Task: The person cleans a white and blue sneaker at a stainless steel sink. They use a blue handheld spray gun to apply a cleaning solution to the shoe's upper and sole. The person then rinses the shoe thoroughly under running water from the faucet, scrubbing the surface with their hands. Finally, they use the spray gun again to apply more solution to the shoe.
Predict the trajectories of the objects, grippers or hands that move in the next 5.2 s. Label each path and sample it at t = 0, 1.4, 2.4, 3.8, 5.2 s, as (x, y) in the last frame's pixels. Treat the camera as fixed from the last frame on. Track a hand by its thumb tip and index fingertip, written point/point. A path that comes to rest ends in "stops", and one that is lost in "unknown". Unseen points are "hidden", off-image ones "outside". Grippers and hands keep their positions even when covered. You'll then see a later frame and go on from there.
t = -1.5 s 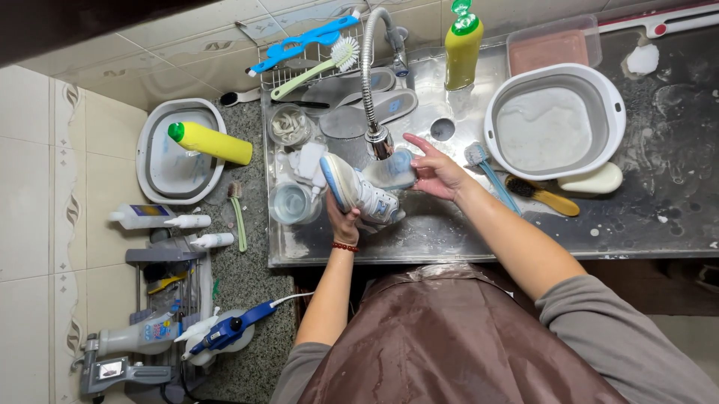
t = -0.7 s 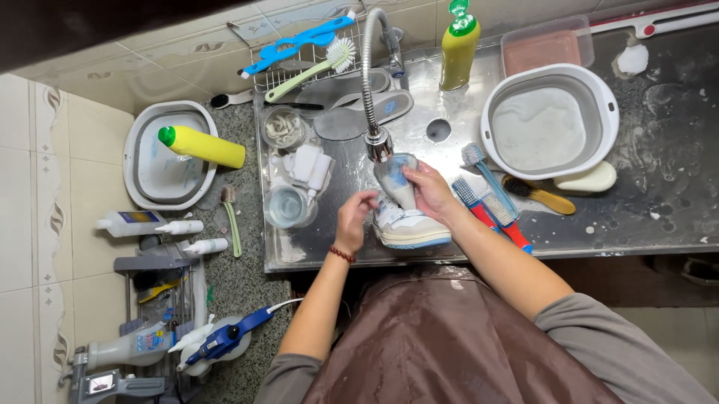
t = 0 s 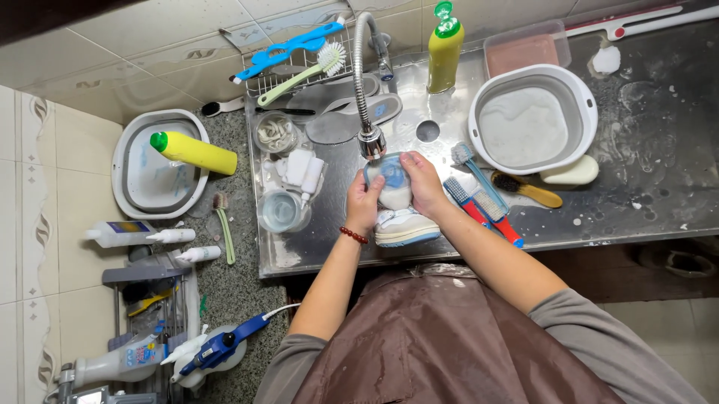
white and blue sneaker: (399, 208) (384, 199) (383, 199) (368, 188) (403, 213)
left hand: (382, 178)/(385, 169) (380, 161)/(379, 155) (366, 156)/(377, 153) (388, 204)/(331, 179) (375, 169)/(382, 153)
right hand: (405, 152)/(396, 159) (387, 150)/(384, 155) (390, 165)/(382, 159) (389, 156)/(386, 153) (411, 196)/(408, 174)

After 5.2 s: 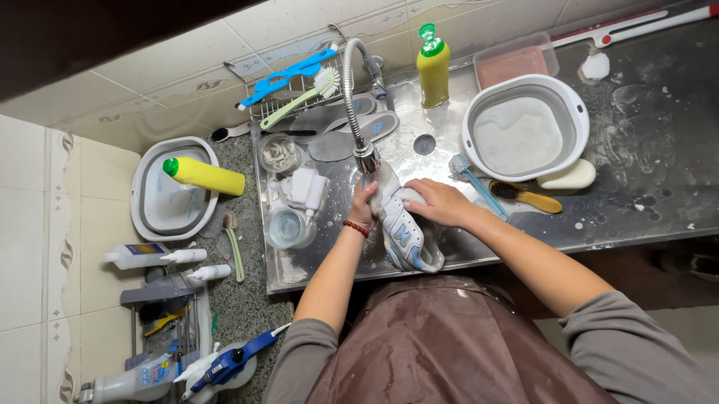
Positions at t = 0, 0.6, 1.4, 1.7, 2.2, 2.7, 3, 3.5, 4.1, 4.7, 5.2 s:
white and blue sneaker: (402, 224) (366, 210) (357, 211) (348, 212) (361, 227) (372, 236) (376, 234) (371, 242) (378, 248) (382, 254) (377, 229)
left hand: (374, 183)/(380, 168) (353, 168)/(336, 144) (348, 152)/(335, 142) (336, 152)/(324, 149) (335, 166)/(354, 174) (354, 177)/(370, 180) (359, 182)/(371, 187) (359, 196)/(370, 196) (350, 208)/(372, 206) (349, 205)/(372, 208) (331, 184)/(354, 181)
right hand: (408, 206)/(406, 186) (377, 188)/(372, 176) (363, 182)/(367, 178) (380, 203)/(368, 181) (394, 172)/(384, 167) (402, 164)/(394, 160) (407, 157)/(378, 155) (386, 157)/(357, 165) (395, 155)/(362, 167) (377, 167)/(379, 184) (397, 136)/(369, 144)

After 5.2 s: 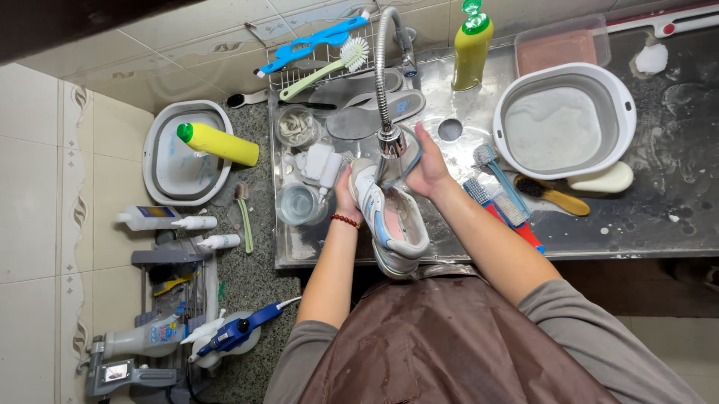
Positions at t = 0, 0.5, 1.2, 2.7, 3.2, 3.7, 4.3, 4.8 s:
white and blue sneaker: (390, 217) (388, 179) (391, 130) (409, 117) (397, 128) (396, 134) (393, 137) (398, 125)
left hand: (345, 165)/(370, 163) (329, 152)/(351, 139) (381, 165)/(360, 131) (419, 169)/(386, 149) (395, 184)/(373, 155) (392, 183)/(371, 158) (386, 183)/(367, 161) (386, 179)/(370, 152)
right hand: (423, 122)/(392, 128) (421, 177)/(411, 167) (415, 167)/(421, 166) (415, 178)/(413, 179) (426, 165)/(424, 163) (418, 158)/(423, 154) (405, 164)/(405, 162) (402, 171)/(406, 184)

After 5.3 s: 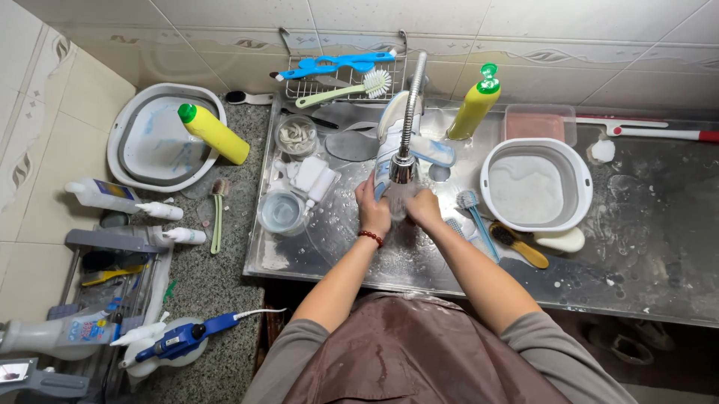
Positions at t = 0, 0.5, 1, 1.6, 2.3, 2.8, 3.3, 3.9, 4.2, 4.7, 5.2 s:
white and blue sneaker: (401, 151) (421, 167) (430, 171) (440, 170) (440, 157) (425, 138) (404, 150) (392, 159) (387, 170) (387, 170) (379, 163)
left hand: (384, 197)/(371, 172) (387, 199)/(386, 182) (392, 200)/(395, 193) (407, 193)/(398, 196) (416, 210)/(407, 198) (391, 189)/(387, 190) (383, 203)/(364, 182) (363, 185)/(359, 174) (367, 192)/(377, 190) (371, 197)/(360, 178) (368, 187)/(356, 175)
right hand: (405, 199)/(408, 213) (423, 198)/(431, 171) (433, 163)/(439, 158) (445, 160)/(466, 156) (453, 153)/(463, 145) (404, 207)/(419, 182) (402, 197)/(405, 212) (405, 207)/(397, 203) (400, 205)/(404, 201) (382, 212)/(380, 200) (378, 222)/(376, 217)

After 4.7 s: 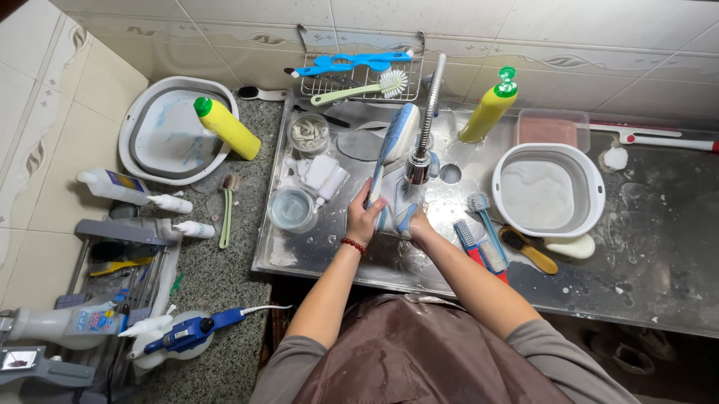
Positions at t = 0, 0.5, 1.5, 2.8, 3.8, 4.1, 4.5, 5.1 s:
white and blue sneaker: (399, 172) (391, 164) (383, 131) (366, 176) (361, 199) (356, 198) (364, 212) (393, 236)
left hand: (384, 198)/(372, 178) (380, 189)/(368, 175) (368, 180)/(339, 138) (363, 206)/(338, 183) (347, 213)/(325, 197) (339, 223)/(326, 205) (362, 258)/(344, 219) (385, 249)/(374, 230)
right hand: (392, 214)/(389, 201) (387, 223)/(385, 218) (458, 144)/(452, 120) (375, 191)/(367, 178) (396, 205)/(399, 197) (410, 214)/(406, 191) (414, 226)/(414, 191) (426, 215)/(414, 207)

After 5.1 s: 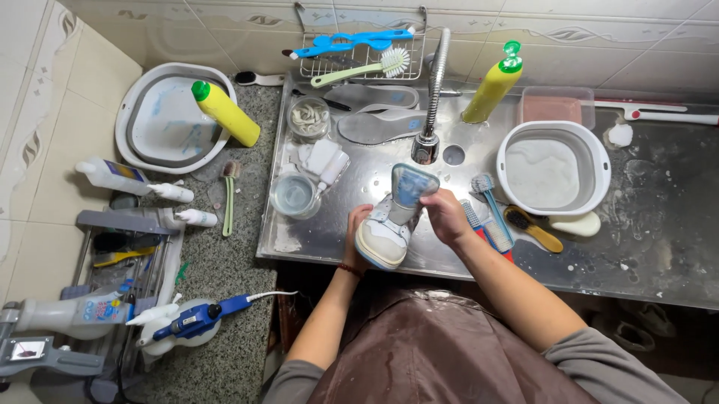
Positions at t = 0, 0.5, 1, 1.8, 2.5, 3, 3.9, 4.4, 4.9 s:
white and blue sneaker: (393, 219) (409, 219) (412, 214) (415, 186) (415, 186) (415, 186) (420, 208) stops
blue spray gun with white bottle: (193, 321) (193, 321) (193, 321) (168, 326) (215, 312) (466, 264) (530, 296) (508, 282) (508, 279)
left hand: (386, 231)/(374, 212) (374, 223)/(369, 205) (294, 282)/(284, 277) (205, 315)/(159, 341) (242, 303)/(208, 314) (487, 278)/(454, 252) (426, 200)/(420, 196) (433, 209)/(424, 199) (432, 206)/(424, 200)
right hand: (427, 195)/(415, 187) (419, 204)/(410, 201) (424, 190)/(422, 184) (442, 199)/(447, 178) (462, 236)/(466, 221) (460, 312)/(447, 281) (521, 349)/(521, 321) (502, 334)/(504, 307) (505, 330)/(504, 308)

